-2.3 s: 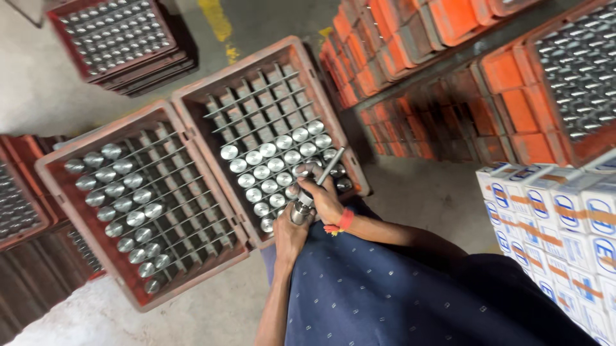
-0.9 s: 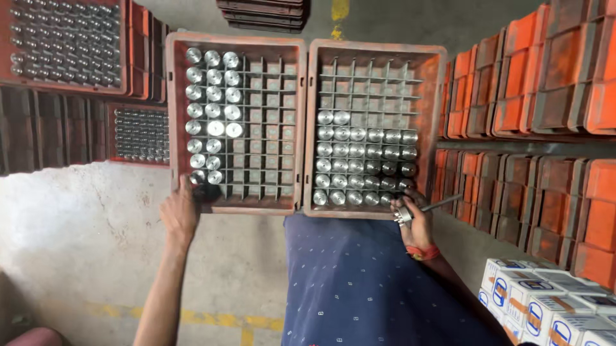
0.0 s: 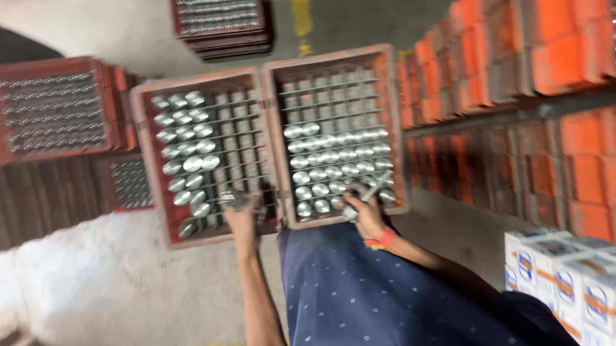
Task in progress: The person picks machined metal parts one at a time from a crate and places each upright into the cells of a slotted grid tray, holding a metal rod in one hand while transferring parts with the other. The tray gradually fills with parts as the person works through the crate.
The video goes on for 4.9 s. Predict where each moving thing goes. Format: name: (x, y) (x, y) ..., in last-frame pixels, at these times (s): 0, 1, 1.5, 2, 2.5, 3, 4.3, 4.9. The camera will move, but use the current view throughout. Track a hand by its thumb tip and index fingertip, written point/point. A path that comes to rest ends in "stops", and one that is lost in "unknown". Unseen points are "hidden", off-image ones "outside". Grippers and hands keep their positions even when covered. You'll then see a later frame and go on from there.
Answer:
metal rod gauge with toothed head: (368, 195) (457, 161) (432, 183) (396, 191) (381, 200) (367, 190) (420, 194) (382, 195)
machined steel cylinder: (233, 200) (355, 179) (323, 126) stops
machined steel cylinder: (188, 229) (188, 229) (188, 229) (184, 234) (180, 239) (315, 214) (343, 123) (343, 123)
machined steel cylinder: (201, 210) (201, 210) (201, 210) (201, 210) (201, 210) (201, 210) (201, 210) (190, 220)
left hand: (256, 195)/(248, 194) (353, 193)/(325, 185) (302, 158)/(304, 137) (190, 229)/(181, 223) (186, 253)/(165, 245) (326, 214)/(314, 209) (285, 180)/(281, 172) (200, 219)/(183, 218)
right hand: (347, 197)/(347, 188) (434, 155)/(435, 147) (413, 179)/(412, 172) (376, 187)/(375, 182) (360, 197)/(358, 193) (343, 192)/(343, 184) (400, 187)/(400, 181) (363, 193)/(361, 186)

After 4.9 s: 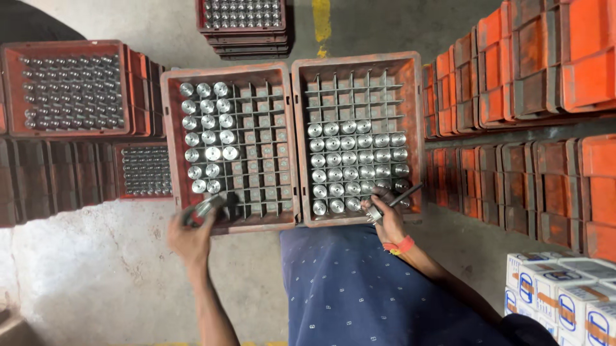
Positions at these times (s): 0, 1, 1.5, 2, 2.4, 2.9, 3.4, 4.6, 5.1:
metal rod gauge with toothed head: (394, 202) (398, 193) (436, 190) (426, 203) (396, 200) (372, 195) (400, 200) (432, 212) (397, 200)
machined steel cylinder: (204, 209) (381, 212) (373, 127) (380, 125) stops
machined steel cylinder: (214, 185) (214, 185) (214, 185) (214, 185) (215, 188) (315, 207) (383, 215) (397, 123) (397, 123)
left hand: (211, 210)/(194, 208) (383, 225)/(371, 205) (355, 155)/(366, 127) (233, 191)/(220, 183) (220, 193)/(203, 191) (327, 206)/(318, 204) (385, 224)/(370, 202) (234, 186)/(204, 174) (211, 182)/(191, 182)
right hand: (374, 198)/(373, 191) (376, 192)/(376, 184) (417, 180)/(419, 173) (406, 195)/(406, 189) (376, 195)/(376, 190) (350, 196)/(350, 188) (377, 195)/(378, 189) (413, 201)/(411, 197) (379, 194)/(376, 190)

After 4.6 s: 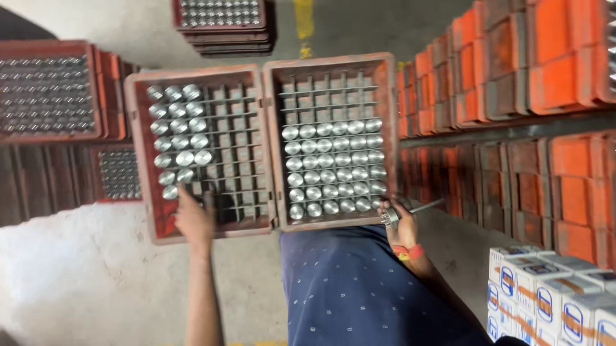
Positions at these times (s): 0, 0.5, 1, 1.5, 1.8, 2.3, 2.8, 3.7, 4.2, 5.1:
metal rod gauge with toothed head: (412, 211) (378, 200) (369, 205) (382, 208) (398, 196) (406, 198) (397, 208) (357, 192) (376, 194) (400, 207)
machined steel cylinder: (170, 192) (174, 191) (241, 204) (357, 224) (360, 212) (285, 116) stops
machined steel cylinder: (185, 176) (185, 176) (185, 176) (185, 176) (185, 176) (185, 176) (185, 176) (318, 219) (355, 216) (285, 98)
left hand: (211, 190)/(178, 179) (188, 186)/(167, 186) (266, 202)/(261, 202) (354, 233)/(347, 218) (359, 227)/(346, 209) (276, 125)/(284, 115) (197, 185)/(179, 176) (328, 220)/(317, 211) (359, 229)/(349, 213) (238, 164)/(229, 152)
right hand: (393, 202)/(392, 197) (359, 195)/(357, 191) (352, 202)/(350, 196) (356, 201)/(357, 196) (379, 189)/(380, 184) (389, 189)/(390, 185) (379, 202)/(378, 197) (331, 193)/(332, 187) (353, 193)/(354, 188) (382, 199)/(382, 194)

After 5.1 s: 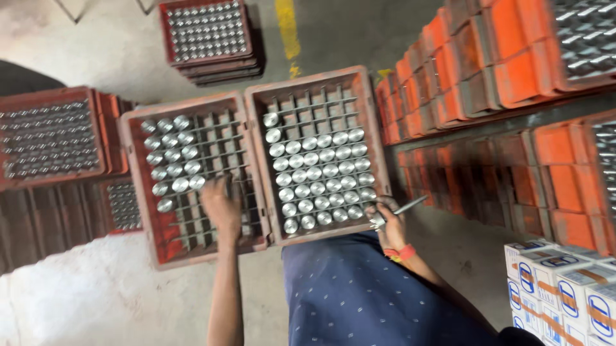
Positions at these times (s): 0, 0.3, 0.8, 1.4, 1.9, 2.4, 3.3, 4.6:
metal rod gauge with toothed head: (398, 211) (379, 210) (353, 211) (358, 210) (405, 181) (396, 201) (360, 214) (387, 199)
machined steel cylinder: (165, 205) (167, 205) (199, 225) (336, 230) (304, 167) (266, 103) stops
machined steel cylinder: (196, 182) (196, 182) (196, 182) (196, 182) (196, 182) (196, 182) (198, 220) (288, 133)
left hand: (233, 185)/(224, 175) (181, 202)/(160, 191) (225, 211)/(213, 211) (345, 238)/(337, 226) (310, 180)/(293, 168) (280, 168)/(278, 153) (221, 209)/(212, 204) (281, 151)/(288, 131)
right hand: (379, 205)/(378, 200) (360, 205)/(359, 200) (334, 212)/(333, 206) (334, 208)/(333, 204) (385, 170)/(388, 164) (380, 193)/(381, 187) (342, 214)/(340, 207) (369, 194)/(368, 189)

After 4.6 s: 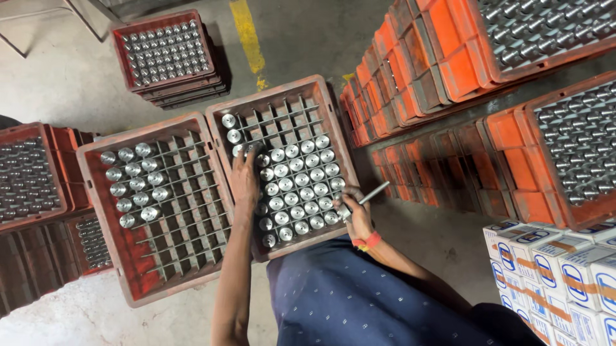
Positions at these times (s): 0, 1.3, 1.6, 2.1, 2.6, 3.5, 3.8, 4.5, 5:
metal rod gauge with toothed head: (363, 200) (328, 208) (337, 214) (393, 180) (386, 206) (326, 215) (332, 208) (395, 185) (381, 207)
machined steel cylinder: (149, 213) (292, 243) (317, 241) (259, 148) (252, 131) stops
machined steel cylinder: (127, 220) (127, 220) (127, 220) (127, 220) (127, 220) (211, 232) (302, 241) (285, 189) (246, 116)
left hand: (253, 166)/(256, 145) (306, 238)/(295, 234) (331, 245)/(319, 227) (269, 156)/(249, 139) (219, 194)/(214, 177) (229, 220)/(226, 227) (314, 246)/(303, 230) (298, 191)/(277, 183) (254, 158)/(249, 152)
right hand: (345, 197)/(343, 192) (306, 212)/(305, 206) (314, 218)/(311, 212) (374, 172)/(375, 168) (374, 194)/(367, 193) (312, 212)/(305, 226) (313, 206)/(304, 221) (385, 173)/(369, 179) (368, 197)/(356, 206)

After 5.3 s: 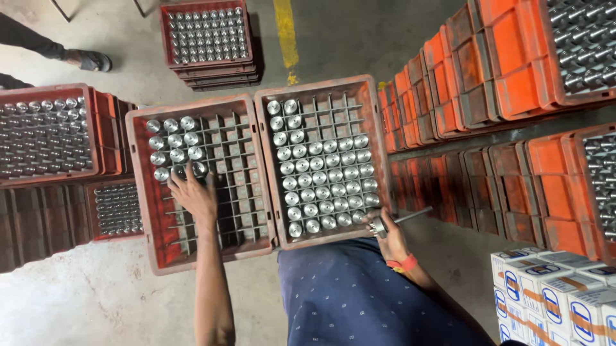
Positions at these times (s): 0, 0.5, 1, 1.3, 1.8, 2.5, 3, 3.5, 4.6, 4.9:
metal rod gauge with toothed head: (399, 220) (373, 223) (359, 212) (374, 212) (375, 208) (402, 213) (387, 218) (352, 213) (424, 187) (408, 205)
machined steel cylinder: (199, 168) (195, 206) (329, 235) (343, 231) (355, 229) (311, 133) stops
machined steel cylinder: (179, 171) (179, 171) (179, 171) (179, 171) (179, 171) (179, 171) (183, 170) (264, 219) (296, 154) (298, 119)
left hand: (211, 171)/(189, 160) (194, 225)/(189, 198) (339, 242)/(331, 215) (347, 241)/(341, 221) (359, 245)/(351, 219) (285, 146)/(281, 135) (194, 167)/(173, 162) (285, 215)/(279, 220) (297, 164)/(287, 147) (293, 136)/(298, 121)
right hand: (385, 209)/(372, 215) (358, 213)/(347, 223) (340, 207)/(326, 217) (357, 205)/(340, 215) (360, 204)/(347, 216) (390, 203)/(373, 210) (374, 210)/(360, 217) (337, 208)/(323, 218) (413, 176)/(396, 182) (397, 193)/(381, 201)

